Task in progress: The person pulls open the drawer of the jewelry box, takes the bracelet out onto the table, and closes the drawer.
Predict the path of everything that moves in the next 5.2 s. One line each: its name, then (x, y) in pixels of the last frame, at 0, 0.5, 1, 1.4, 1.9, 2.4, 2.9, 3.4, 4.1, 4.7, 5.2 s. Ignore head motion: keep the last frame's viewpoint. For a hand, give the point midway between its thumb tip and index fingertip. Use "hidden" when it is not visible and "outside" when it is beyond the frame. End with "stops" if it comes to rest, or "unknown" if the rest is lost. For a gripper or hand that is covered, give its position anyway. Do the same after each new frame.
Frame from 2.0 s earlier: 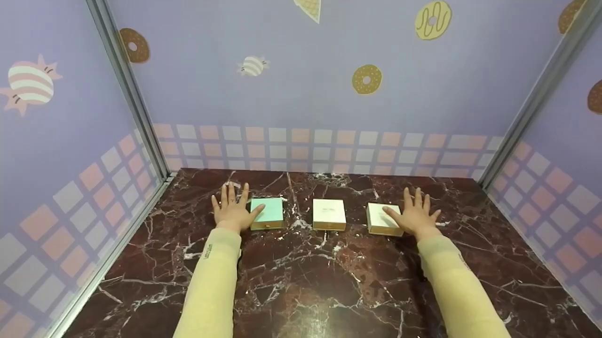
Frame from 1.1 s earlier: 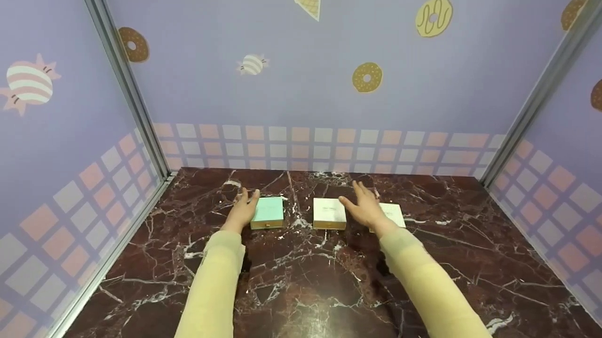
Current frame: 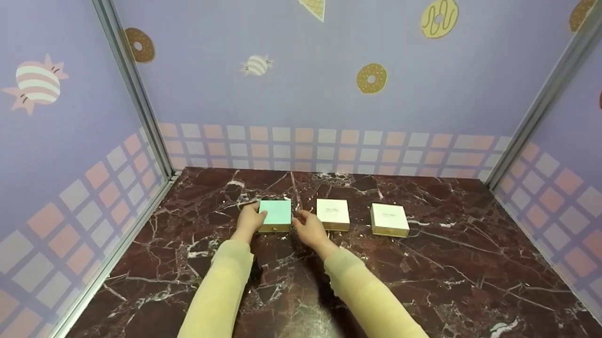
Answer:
mint green jewelry box: (275, 215) (282, 219) (283, 222) (285, 226) (293, 235) (304, 244) (312, 251) (319, 258) (324, 263) stops
left hand: (259, 202) (266, 206) (268, 210) (269, 214) (276, 221) (286, 230) (296, 239) (300, 249) (314, 252) stops
right hand: (292, 210) (293, 212) (295, 215) (297, 219) (304, 227) (314, 237) (324, 244) (328, 249) (332, 248) (344, 248) (342, 255)

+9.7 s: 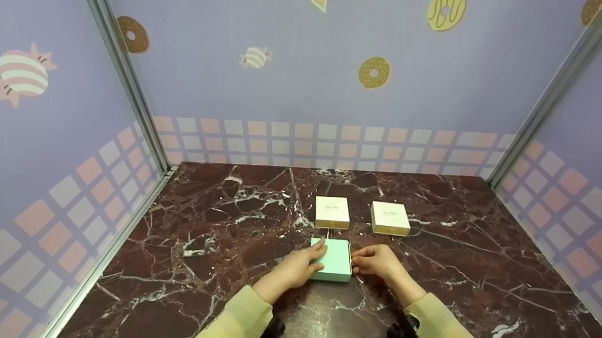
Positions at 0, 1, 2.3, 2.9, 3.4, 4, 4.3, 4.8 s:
right hand: (348, 256) (356, 257) (368, 258) (370, 258) (373, 259) (374, 258) (374, 259) (376, 246)

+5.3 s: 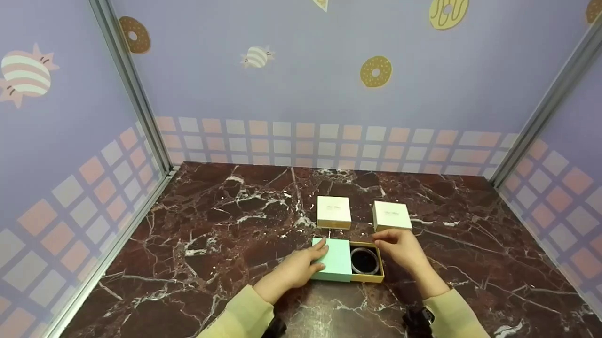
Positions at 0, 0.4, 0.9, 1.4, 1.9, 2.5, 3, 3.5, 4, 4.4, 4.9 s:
translucent bangle bracelet: (365, 261) (365, 261) (365, 261) (365, 261) (365, 260) (366, 260) (367, 259) (372, 258) (381, 255) (392, 253) (405, 254)
right hand: (371, 237) (362, 243) (360, 245) (362, 242) (362, 240) (365, 241) (368, 240) (372, 240) (381, 238) (390, 238) (403, 239)

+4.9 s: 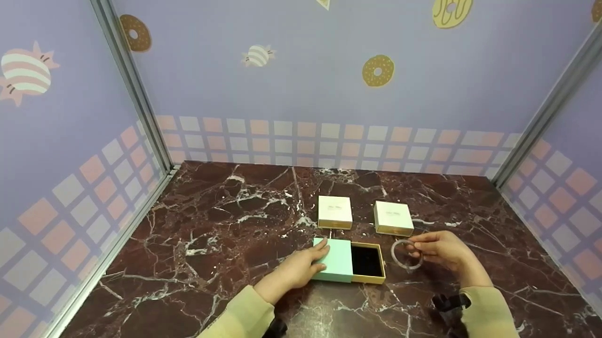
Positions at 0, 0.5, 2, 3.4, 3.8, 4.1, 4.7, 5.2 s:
translucent bangle bracelet: (406, 254) (424, 256) (430, 259) stops
right hand: (405, 239) (421, 242) (432, 247) (425, 239) (415, 237) (404, 239) (385, 247) (380, 252)

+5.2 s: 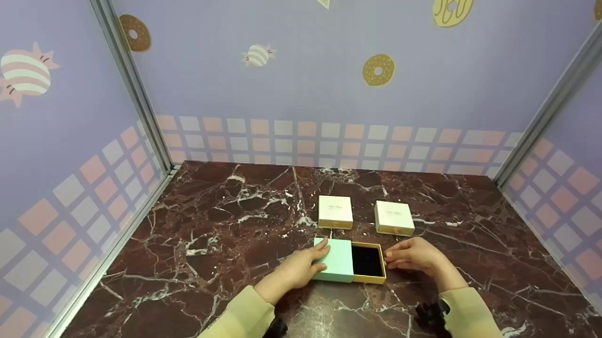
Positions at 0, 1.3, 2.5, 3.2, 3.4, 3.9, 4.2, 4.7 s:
right hand: (380, 251) (373, 254) (368, 254) (363, 253) (362, 253) (357, 254) stops

